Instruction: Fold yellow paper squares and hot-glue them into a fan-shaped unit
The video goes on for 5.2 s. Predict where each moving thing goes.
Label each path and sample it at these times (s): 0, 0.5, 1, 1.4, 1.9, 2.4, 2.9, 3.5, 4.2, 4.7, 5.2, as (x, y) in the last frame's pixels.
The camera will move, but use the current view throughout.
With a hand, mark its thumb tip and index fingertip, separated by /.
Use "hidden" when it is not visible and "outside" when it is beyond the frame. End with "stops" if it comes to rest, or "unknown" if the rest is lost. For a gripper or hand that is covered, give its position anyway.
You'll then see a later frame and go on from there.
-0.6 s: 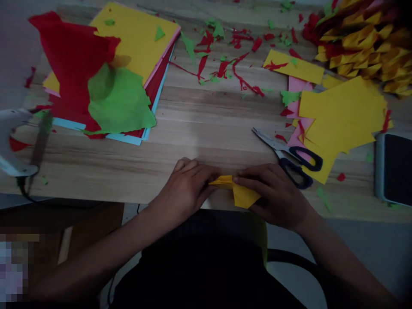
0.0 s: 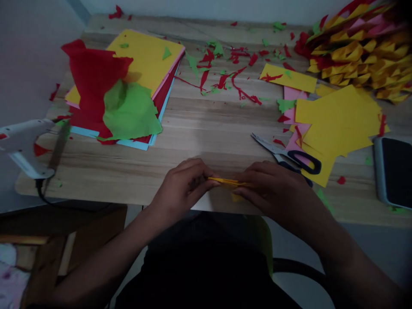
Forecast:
folded yellow paper piece: (230, 184) (228, 179) (227, 178) (228, 167) (227, 166) (226, 166) (226, 168) (227, 168) (227, 169) (227, 169) (224, 174)
left hand: (217, 180)/(216, 181) (214, 167)/(215, 165) (217, 171)/(217, 175) (214, 169)/(219, 167) (209, 171)/(218, 164) (213, 172)/(219, 167) (212, 172)/(219, 167) (218, 184)/(225, 171) (215, 184)/(226, 173) (214, 187)/(226, 178) (216, 199)/(221, 177)
right hand: (236, 189)/(238, 186) (233, 171)/(230, 171) (244, 182)/(243, 178) (229, 181)/(233, 161) (225, 179)/(234, 154) (227, 184)/(221, 159) (232, 186)/(228, 157) (233, 184)/(226, 180) (239, 166)/(242, 146) (239, 168)/(230, 158) (229, 171)/(236, 165)

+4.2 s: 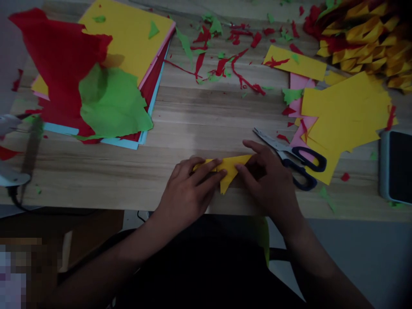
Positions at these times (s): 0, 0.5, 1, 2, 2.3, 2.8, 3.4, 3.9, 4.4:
folded yellow paper piece: (227, 168) (227, 168) (223, 173) (217, 176) (218, 176) (220, 176) (220, 176) (223, 175) (218, 175)
left hand: (214, 185)/(226, 173) (213, 188)/(226, 179) (215, 200)/(220, 177) (213, 200)/(220, 183) (213, 200)/(220, 182) (211, 203)/(226, 184) (212, 211)/(224, 179) (211, 203)/(221, 179) (206, 200)/(221, 177)
right hand: (240, 165)/(243, 143) (239, 167)/(230, 156) (229, 171)/(236, 164) (234, 190)/(224, 183) (235, 192)/(223, 183) (237, 193)/(226, 182) (235, 189)/(230, 171) (226, 179)/(232, 175) (227, 176)/(228, 179)

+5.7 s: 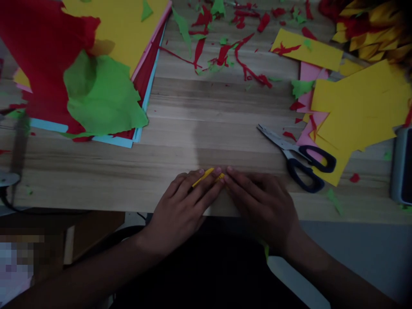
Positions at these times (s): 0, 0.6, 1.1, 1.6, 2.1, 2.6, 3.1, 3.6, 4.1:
left hand: (206, 202)/(224, 178) (205, 202)/(231, 186) (204, 204)/(230, 185) (205, 204)/(230, 186) (205, 203)/(224, 185) (205, 204)/(229, 184) stops
right hand: (234, 194)/(225, 177) (237, 182)/(237, 183) (228, 179)/(219, 178) (233, 179)/(231, 185) (226, 170)/(224, 172) (231, 178)/(224, 181) (230, 177)/(227, 181) (229, 177)/(222, 179) (224, 174)/(220, 177)

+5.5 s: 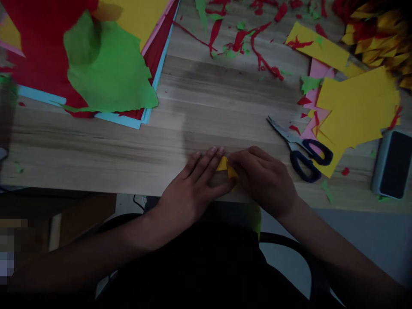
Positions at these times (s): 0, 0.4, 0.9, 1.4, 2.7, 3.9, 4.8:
right hand: (234, 166)/(227, 166) (245, 176)/(240, 181) (241, 169)/(236, 176) (243, 169)/(237, 176) (247, 182)/(243, 187) (239, 165)/(235, 173) (245, 175)/(239, 182)

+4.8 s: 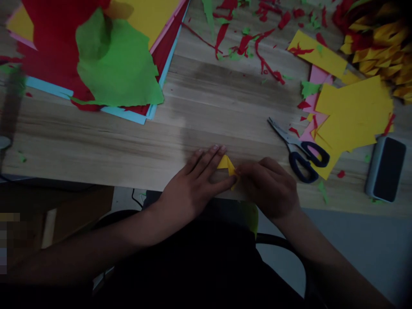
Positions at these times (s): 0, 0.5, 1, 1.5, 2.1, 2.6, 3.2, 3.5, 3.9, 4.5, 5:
folded yellow paper piece: (227, 163) (227, 164) (226, 163) (226, 164) (226, 165) (225, 164) (220, 163) (219, 153) (240, 71) (234, 77) (244, 85)
left hand: (207, 186)/(237, 174) (209, 186)/(236, 177) (208, 185)/(237, 174) (210, 187)/(237, 175) (211, 187)/(236, 177) (209, 186)/(237, 177) (217, 174)/(218, 144) (201, 156)/(212, 147) (233, 71)/(242, 57) (244, 103)/(244, 57) (248, 75)/(235, 87)
right hand: (245, 173)/(240, 180) (250, 180)/(245, 186) (246, 177)/(241, 183) (242, 172)/(239, 178) (240, 167)/(236, 173) (240, 171)/(237, 176) (227, 181)/(233, 164) (241, 161)/(236, 158) (265, 79)/(260, 75) (253, 83)/(252, 82) (266, 75)/(269, 65)

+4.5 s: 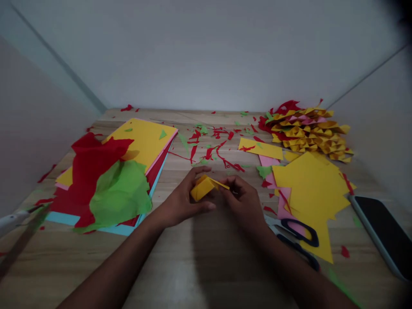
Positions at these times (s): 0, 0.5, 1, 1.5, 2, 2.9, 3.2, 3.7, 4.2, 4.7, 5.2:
folded yellow paper piece: (205, 186) (212, 194) (216, 189) (220, 190) (213, 187) (208, 188) (206, 197) (212, 187) (211, 192) (204, 231) (208, 251)
left hand: (215, 207)/(210, 171) (211, 191)/(208, 192) (219, 201)/(212, 190) (221, 198)/(214, 185) (212, 186)/(205, 187) (206, 179)/(200, 172) (203, 182)/(213, 181) (206, 180)/(195, 182) (210, 184)/(201, 177) (203, 223)/(203, 211) (196, 287)/(197, 269)
right hand: (219, 188)/(220, 185) (224, 186)/(226, 177) (231, 182)/(235, 172) (223, 190)/(232, 183) (219, 190)/(224, 178) (217, 191)/(222, 192) (219, 198)/(223, 201) (230, 181)/(233, 185) (214, 194)/(218, 190) (208, 233)/(214, 238) (215, 240)/(222, 234)

